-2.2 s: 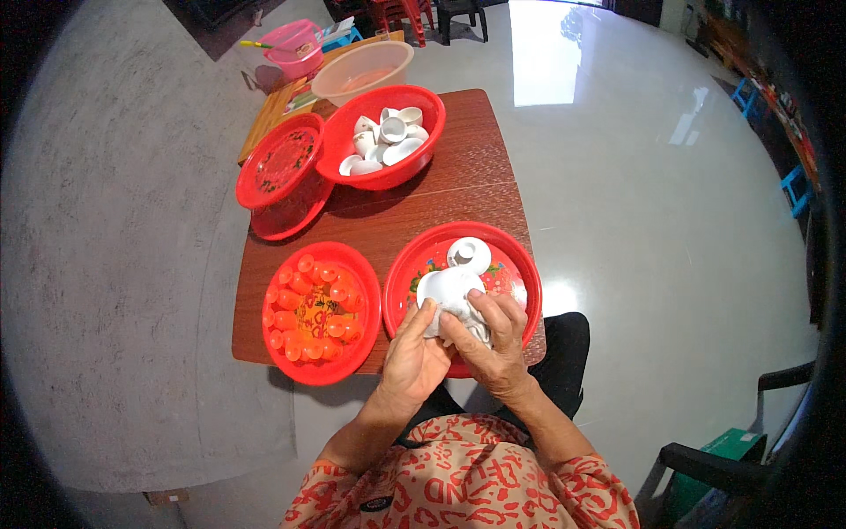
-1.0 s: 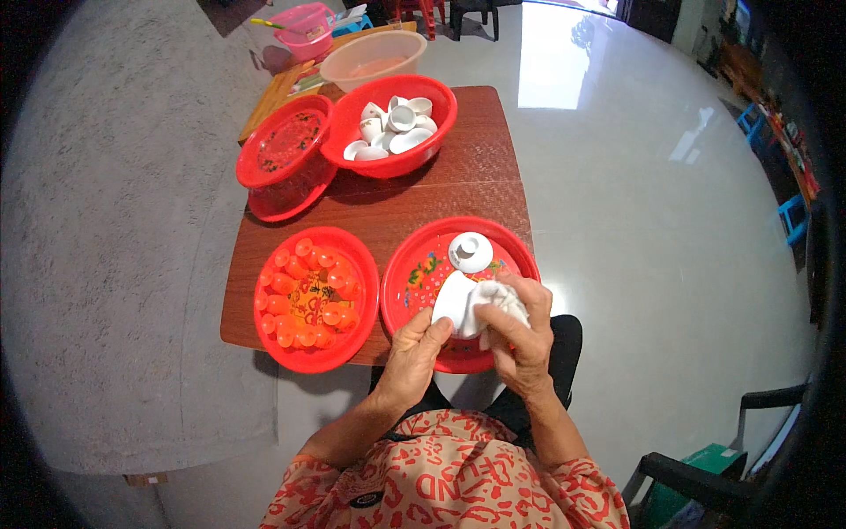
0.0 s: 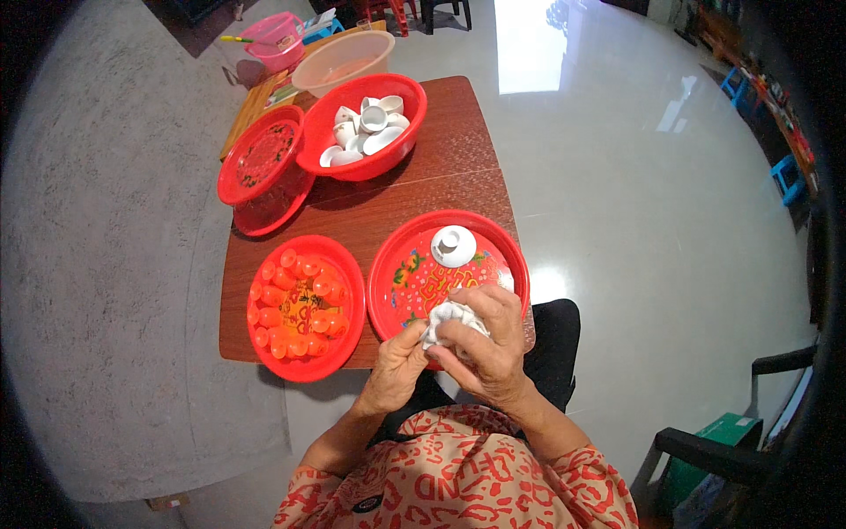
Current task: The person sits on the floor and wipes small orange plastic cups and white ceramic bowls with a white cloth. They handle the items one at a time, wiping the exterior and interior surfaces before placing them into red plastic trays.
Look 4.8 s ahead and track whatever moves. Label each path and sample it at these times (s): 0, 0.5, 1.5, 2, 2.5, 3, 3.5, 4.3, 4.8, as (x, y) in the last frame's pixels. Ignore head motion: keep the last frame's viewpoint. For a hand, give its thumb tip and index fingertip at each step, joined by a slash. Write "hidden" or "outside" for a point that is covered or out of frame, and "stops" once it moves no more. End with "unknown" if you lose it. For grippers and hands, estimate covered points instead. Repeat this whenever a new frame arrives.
white ceramic bowl: (442, 331) (451, 338) (437, 312) (440, 322) (433, 310) (451, 319) (433, 308) (428, 327) (428, 319)
white cloth: (456, 321) (489, 307) (464, 331) (477, 309) (460, 323) (478, 296) (448, 314) (447, 306) (463, 299)
left hand: (435, 342)/(448, 327) (427, 356)/(445, 337) (410, 339)/(424, 311) (413, 346)/(427, 318) (415, 347)/(428, 317) (430, 344)/(440, 323) (420, 349)/(429, 316) (414, 356)/(416, 318) (404, 346)/(420, 308)
right hand: (443, 342)/(452, 324) (475, 313)/(476, 302) (434, 356)/(435, 341) (477, 304)/(460, 283) (441, 345)/(439, 317) (476, 310)/(469, 289) (437, 341)/(437, 316) (444, 329)/(437, 302) (467, 306)/(453, 282)

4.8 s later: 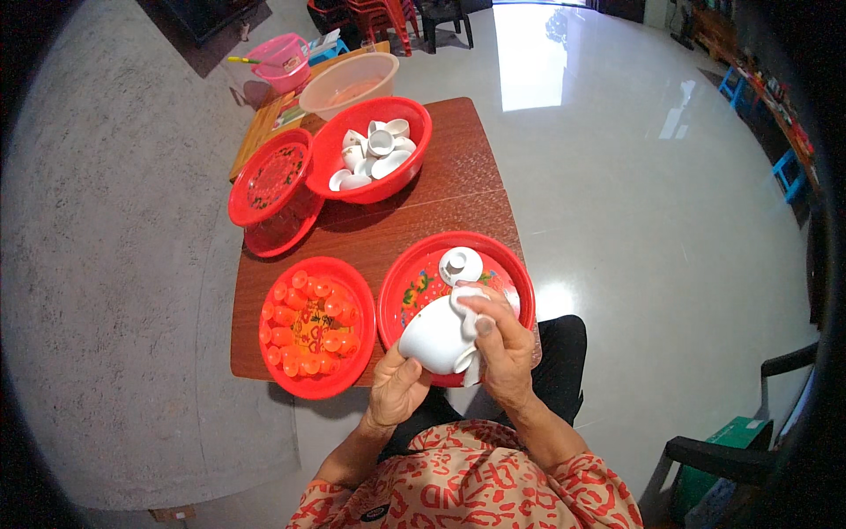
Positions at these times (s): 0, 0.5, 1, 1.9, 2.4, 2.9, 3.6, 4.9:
white ceramic bowl: (436, 337) (430, 330) (431, 315) (429, 307) (437, 307) (429, 301) (453, 339) (436, 320)
white cloth: (469, 317) (466, 317) (465, 330) (460, 307) (465, 306) (445, 317) (476, 307) (444, 335)
left hand: (414, 364)/(428, 327) (400, 350)/(427, 311) (394, 332)/(428, 305) (400, 319)/(429, 298) (406, 320)/(436, 297) (404, 316)/(436, 298) (435, 348)/(448, 321) (423, 341)/(437, 327)
right hand: (473, 324)/(459, 302) (469, 333)/(456, 308) (452, 347)/(451, 327) (451, 337)/(449, 311) (462, 327)/(472, 290) (439, 346)/(435, 317) (479, 309)/(466, 290) (437, 361)/(431, 337)

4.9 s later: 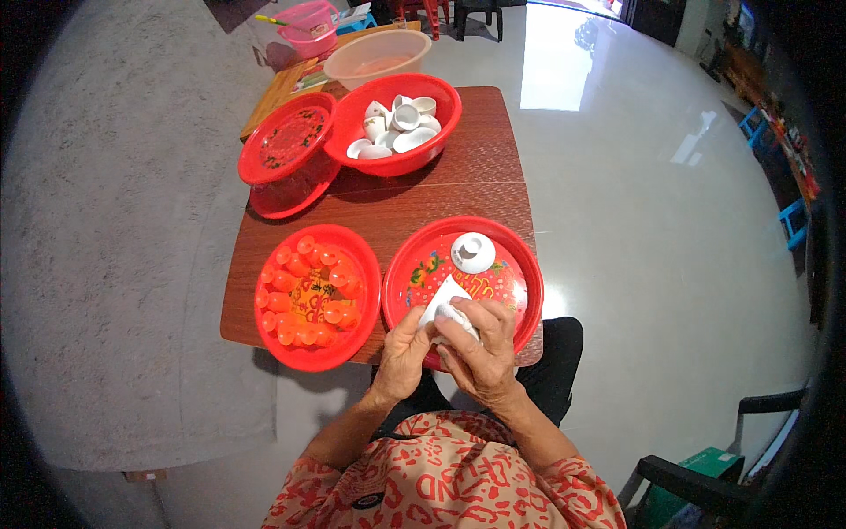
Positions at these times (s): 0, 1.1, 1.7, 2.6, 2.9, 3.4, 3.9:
white ceramic bowl: (447, 303) (443, 313) (441, 332) (445, 306) (447, 318) (442, 299) (448, 302)
white cloth: (456, 319) (481, 318) (486, 314) (464, 343) (477, 309) (456, 325) (470, 329)
left hand: (431, 323)/(447, 310) (423, 333)/(436, 302) (408, 350)/(429, 316) (400, 306)/(442, 289) (412, 310)/(445, 288) (400, 298)/(439, 283) (406, 301)/(445, 286)
right hand: (444, 345)/(444, 320) (488, 315)/(494, 284) (482, 318)/(483, 287) (463, 351)/(471, 328) (485, 321)/(478, 293) (447, 343)/(459, 308) (469, 336)/(477, 302)

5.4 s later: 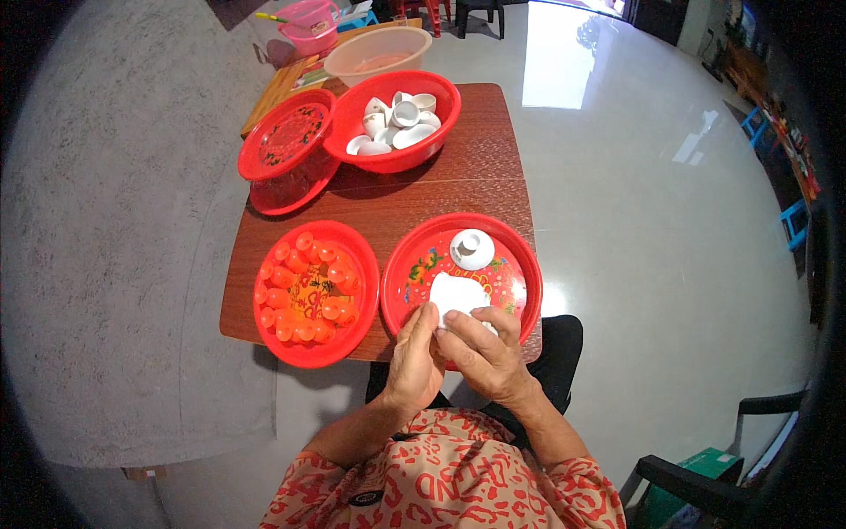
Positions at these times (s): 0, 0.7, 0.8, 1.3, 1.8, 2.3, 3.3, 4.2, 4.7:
white ceramic bowl: (457, 299) (452, 314) (445, 311) (436, 305) (438, 303) (438, 304) (442, 311) (444, 300) (413, 309)
white cloth: (486, 328) (484, 298) (515, 292) (472, 330) (460, 333) (482, 322) (493, 328) (484, 322) (481, 332)
left hand: (422, 306)/(451, 296) (434, 313)/(452, 302) (418, 303)/(441, 291) (407, 297)/(432, 285) (413, 303)/(435, 291) (412, 300)/(438, 287) (423, 307)/(444, 296) (415, 290)/(441, 272) (387, 296)/(418, 280)
right hand: (455, 351)/(445, 338) (489, 306)/(480, 281) (507, 301)/(515, 270) (463, 345)/(471, 314) (460, 344)/(465, 321) (477, 332)/(484, 304) (492, 342)/(493, 313) (497, 318)/(495, 293) (470, 348)/(472, 303)

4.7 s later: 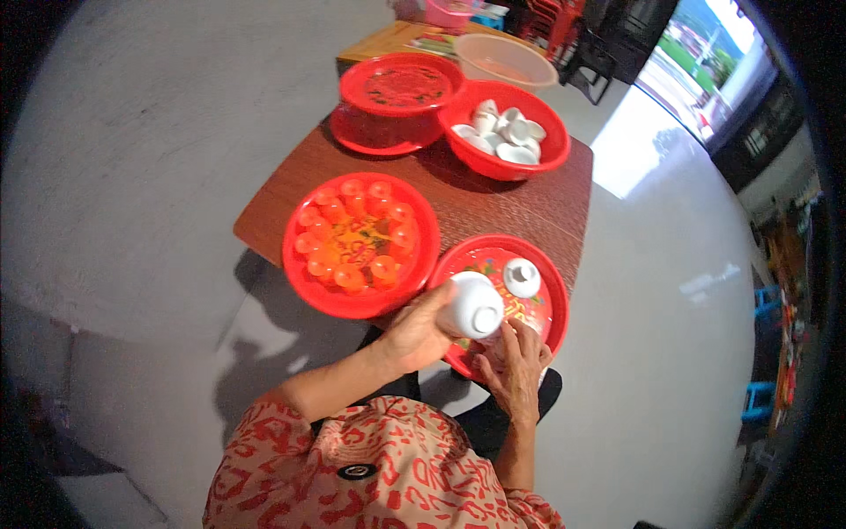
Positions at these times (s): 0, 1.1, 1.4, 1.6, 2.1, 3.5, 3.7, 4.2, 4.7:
white ceramic bowl: (471, 305) (427, 283) (368, 227) (357, 221) (364, 232) stops
white cloth: (505, 352) (493, 326) (493, 326) (493, 326) (493, 326) (507, 335) (521, 330) (526, 289) (537, 297)
white ceramic lid with knob: (522, 276) (522, 276) (522, 276) (522, 276) (522, 276) (522, 276) (522, 276) (516, 273) (498, 286)
left hand: (450, 282)/(478, 281) (412, 322)/(418, 312) (358, 267)/(365, 252) (345, 256)/(354, 243) (353, 261)/(360, 254) (481, 289)/(494, 254) (497, 281)/(507, 254) (485, 294)/(490, 275) (485, 265)/(505, 272)
right hand: (480, 361)/(505, 323) (450, 275)/(451, 254) (396, 221)/(399, 211) (385, 219)/(392, 207) (388, 233)/(397, 224) (477, 361)/(501, 325) (496, 344)/(508, 322) (515, 283)/(526, 271) (508, 305)/(521, 287)

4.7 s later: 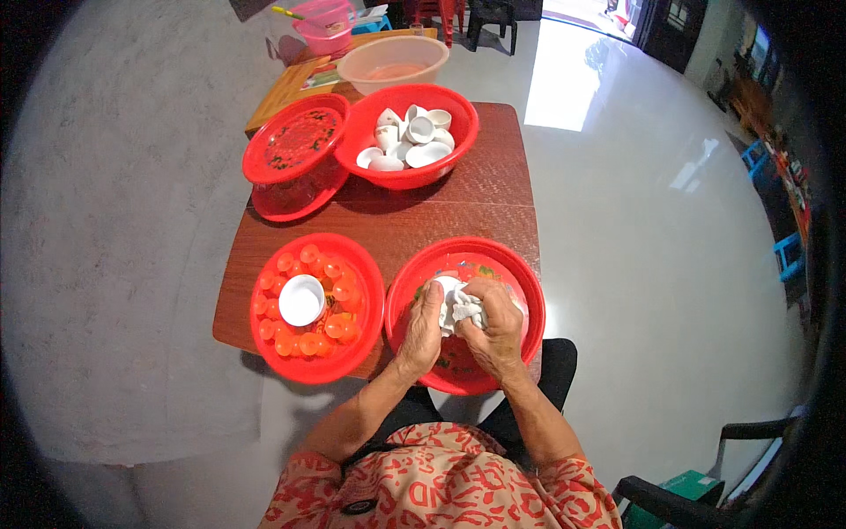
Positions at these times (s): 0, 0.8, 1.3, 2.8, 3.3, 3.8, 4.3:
white cloth: (467, 309) (479, 348) (513, 343) (494, 350) (484, 352) (495, 361) (488, 350)
white ceramic lid with knob: (448, 299) (451, 320) (450, 341) (452, 348) (447, 351) (449, 333) (447, 325)
left hand: (427, 284)/(456, 278) (416, 301)/(463, 293) (443, 345)/(471, 322) (460, 375)/(468, 335) (458, 378)/(470, 339) (449, 358)/(459, 316) (445, 349)/(450, 301)
right hand: (464, 314)/(467, 293) (470, 356)/(472, 325) (510, 347)/(509, 315) (491, 356)/(474, 339) (487, 353)/(470, 329) (494, 365)/(475, 346) (472, 361)/(464, 337)

